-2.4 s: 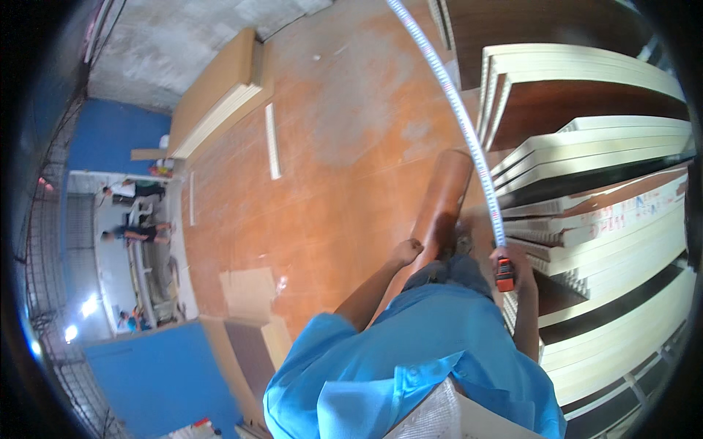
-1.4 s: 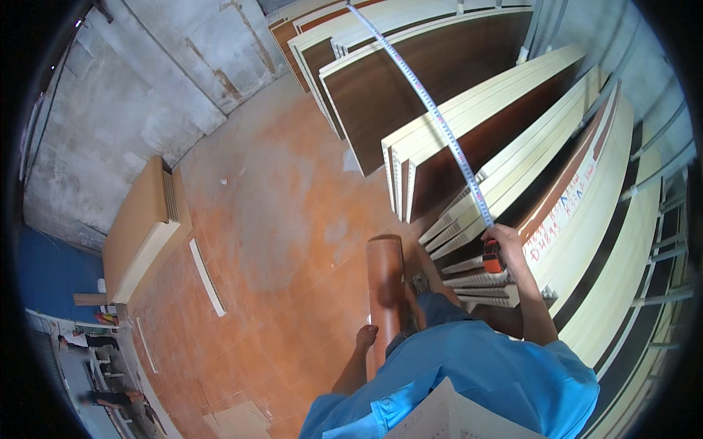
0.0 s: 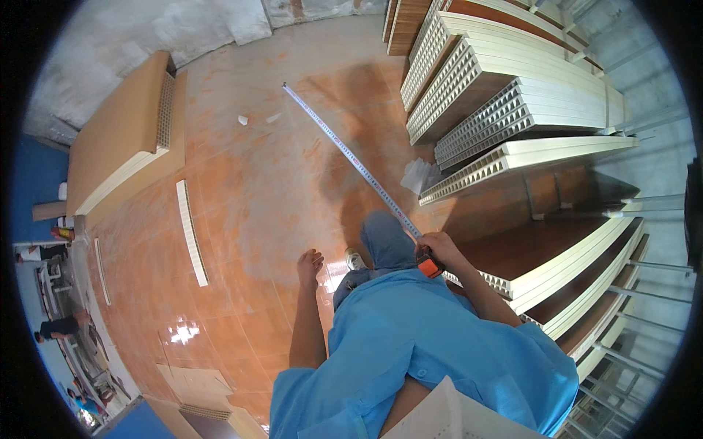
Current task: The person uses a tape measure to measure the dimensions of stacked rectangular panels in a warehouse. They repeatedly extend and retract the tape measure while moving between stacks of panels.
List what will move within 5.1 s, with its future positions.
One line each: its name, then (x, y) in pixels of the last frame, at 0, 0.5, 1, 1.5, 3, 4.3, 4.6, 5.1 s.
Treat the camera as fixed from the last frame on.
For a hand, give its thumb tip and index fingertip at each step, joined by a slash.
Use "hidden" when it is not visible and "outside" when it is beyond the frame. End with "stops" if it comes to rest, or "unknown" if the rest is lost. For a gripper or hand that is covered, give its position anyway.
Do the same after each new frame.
orange and black tape measure: (428, 262) (426, 139) (423, 36) (452, 14) (469, 23) stops
left hand: (312, 253)/(315, 252) (287, 205)/(291, 208) (286, 97)/(290, 101) (285, 60)/(288, 64) (325, 94)/(327, 102) (347, 113)/(350, 120) (352, 144)/(355, 151) (353, 124)/(356, 131)
right hand: (422, 241)/(421, 250) (421, 120)/(426, 126) (420, 27)/(424, 30) (448, 8)/(450, 9) (460, 15)/(462, 16) stops

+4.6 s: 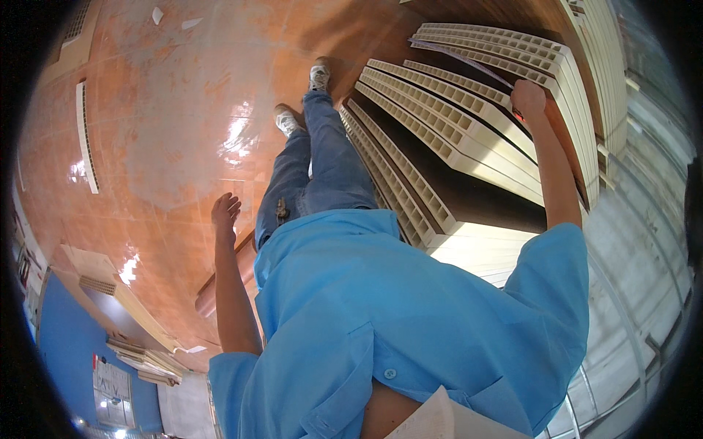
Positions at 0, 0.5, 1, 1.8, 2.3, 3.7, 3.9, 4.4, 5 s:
orange and black tape measure: (517, 114) (518, 118) (520, 120) (571, 117) (572, 122) (565, 115) (544, 118) (476, 140) (447, 133)
left hand: (226, 195)/(230, 192) (231, 180)/(237, 176) (232, 189)/(237, 186) (232, 185)/(237, 182) (232, 190)/(237, 187) (236, 184)/(238, 180) (238, 164)/(240, 159) (295, 37)/(294, 40) outside
right hand: (519, 93)/(521, 94) (517, 94)/(519, 96) (519, 98)/(521, 100) (565, 95)/(568, 95) (568, 100)/(569, 101) (560, 99)/(562, 99) (544, 97)/(546, 98) (486, 118)/(485, 117) (464, 116)/(459, 121)

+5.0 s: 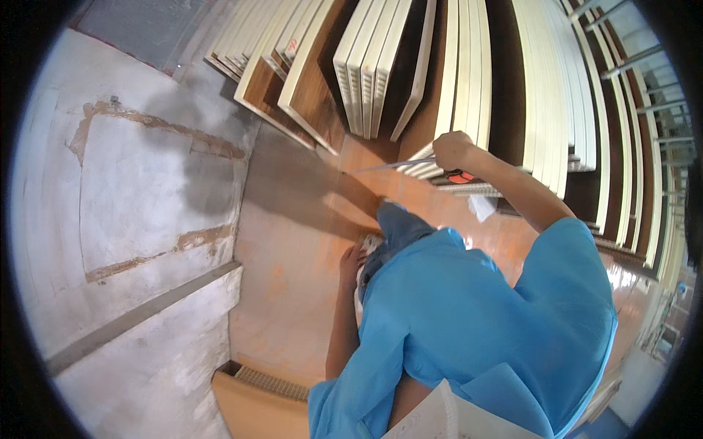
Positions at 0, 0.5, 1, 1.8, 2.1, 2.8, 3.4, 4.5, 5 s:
orange and black tape measure: (459, 175) (438, 239) (494, 182) (487, 81) (472, 59) (459, 45) (458, 52) (472, 66) (474, 72)
left hand: (358, 245)/(364, 246) (391, 202)/(397, 210) (385, 182)/(394, 195) (298, 273)/(305, 274) (322, 253)/(330, 252) (341, 273)/(348, 272) (332, 273)/(338, 271) (314, 263)/(323, 261) (307, 261)/(315, 261)
right hand: (445, 163)/(448, 162) (430, 218)/(437, 220) (477, 148)/(487, 152) (470, 80)/(476, 77) (462, 63)/(466, 59) (443, 49)/(450, 49) (450, 58)/(456, 58) (456, 64)/(456, 61) (457, 66)/(457, 64)

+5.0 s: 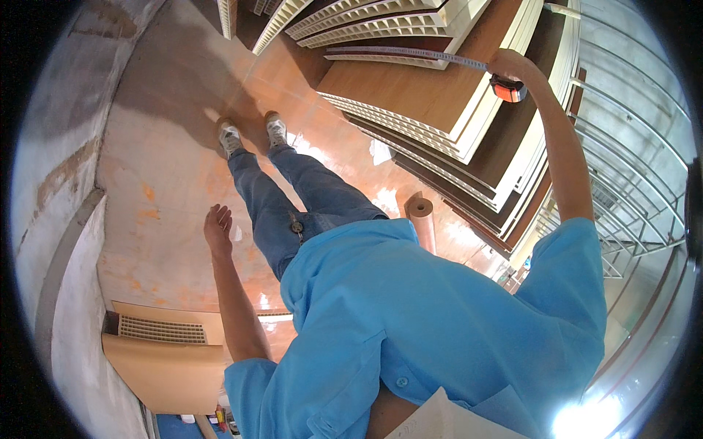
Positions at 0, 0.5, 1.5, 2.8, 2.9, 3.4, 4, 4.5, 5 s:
orange and black tape measure: (507, 89) (508, 91) (403, 190) (293, 272) (286, 277) (259, 278) (261, 273) (257, 283) (256, 280)
left hand: (212, 209)/(219, 205) (203, 207)/(211, 203) (191, 168)/(195, 169) (215, 185)/(213, 184) (219, 198)/(216, 197) (227, 225)/(220, 222) (216, 227)/(210, 223) (236, 221)/(230, 216) (253, 224)/(245, 218)
right hand: (496, 70)/(498, 68) (495, 69)/(500, 71) (404, 169)/(404, 170) (302, 258)/(302, 260) (293, 265)/(292, 266) (269, 270)/(267, 271) (268, 269)/(267, 269) (266, 279)/(260, 277) (262, 278)/(260, 277)

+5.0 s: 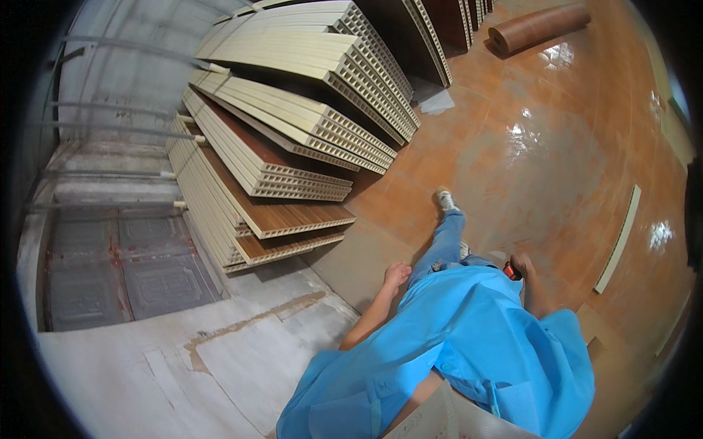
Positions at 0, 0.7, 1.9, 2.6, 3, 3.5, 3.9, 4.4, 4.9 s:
orange and black tape measure: (512, 269) (537, 214) (578, 98) (570, 24) hidden hidden outside outside outside
left hand: (405, 261)/(407, 263) (436, 145)/(437, 150) (534, 69)/(533, 73) (515, 11)/(517, 16) (453, 1)/(456, 3) (503, 2)/(508, 7) (480, 24)/(485, 27) (480, 32)/(484, 36) (479, 31)/(482, 35)
right hand: (511, 262)/(513, 263) (539, 200)/(534, 206) (573, 86)/(570, 91) (557, 13)/(559, 19) unknown

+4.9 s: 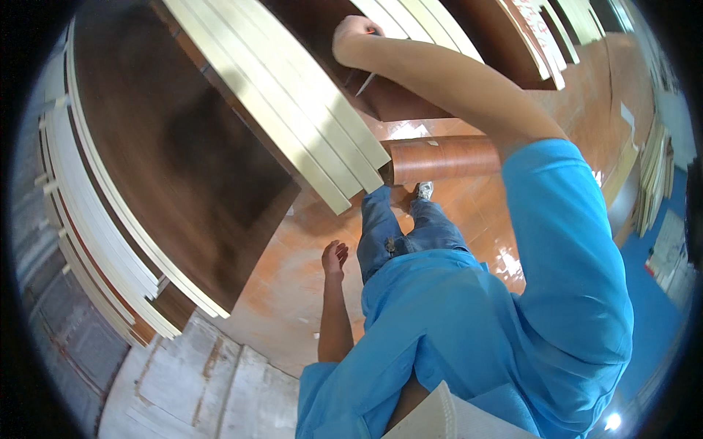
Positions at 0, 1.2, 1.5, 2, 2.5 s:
orange and black tape measure: (371, 32) (448, 46) (483, 168) (491, 251) (504, 255)
left hand: (334, 242)/(337, 240) (341, 239)/(346, 239) (342, 220)/(348, 222) (393, 230)/(392, 230) (461, 258)/(458, 254)
right hand: (367, 56)/(367, 47) (423, 42)/(433, 40) (464, 141)/(468, 140) (494, 237)/(493, 237) (506, 245)/(504, 248)

